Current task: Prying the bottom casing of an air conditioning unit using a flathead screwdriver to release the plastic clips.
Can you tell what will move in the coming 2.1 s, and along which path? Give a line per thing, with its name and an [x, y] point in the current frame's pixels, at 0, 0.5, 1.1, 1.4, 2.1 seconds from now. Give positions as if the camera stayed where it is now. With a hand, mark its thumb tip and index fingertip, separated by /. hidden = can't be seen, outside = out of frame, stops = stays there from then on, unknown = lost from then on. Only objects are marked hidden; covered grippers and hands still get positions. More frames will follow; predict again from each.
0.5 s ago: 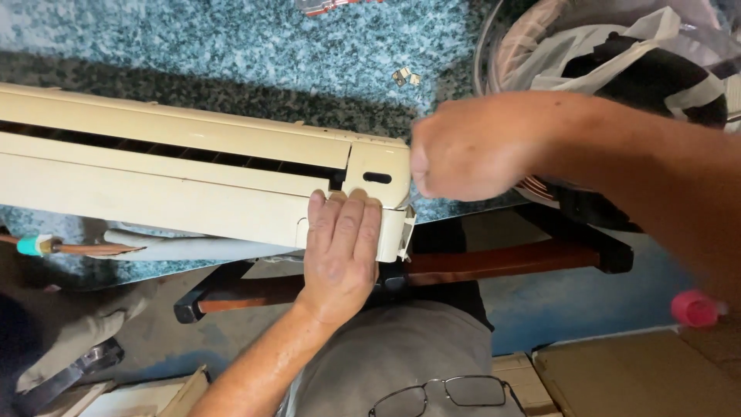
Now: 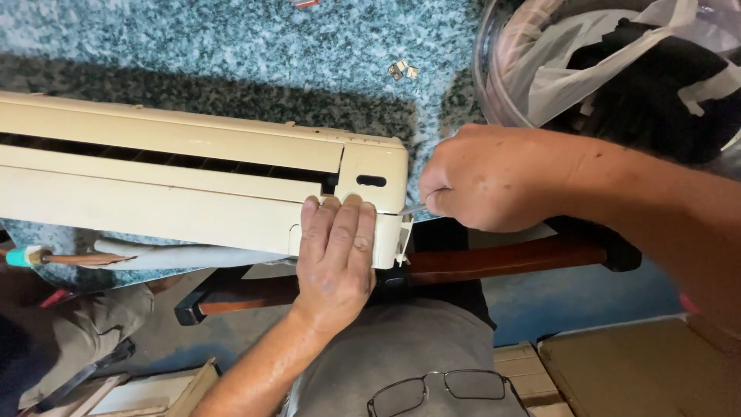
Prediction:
flathead screwdriver: [421, 206] [421, 212] [428, 223] [441, 223] [224, 173]
left hand: [355, 243]/[368, 208] [358, 240]/[370, 207] [348, 236]/[369, 205] [355, 229]/[356, 209] [341, 220]/[342, 204]
right hand: [445, 193]/[478, 204] [427, 206]/[465, 225] [438, 225]/[421, 221] [451, 227]/[439, 213] [233, 160]/[244, 174]

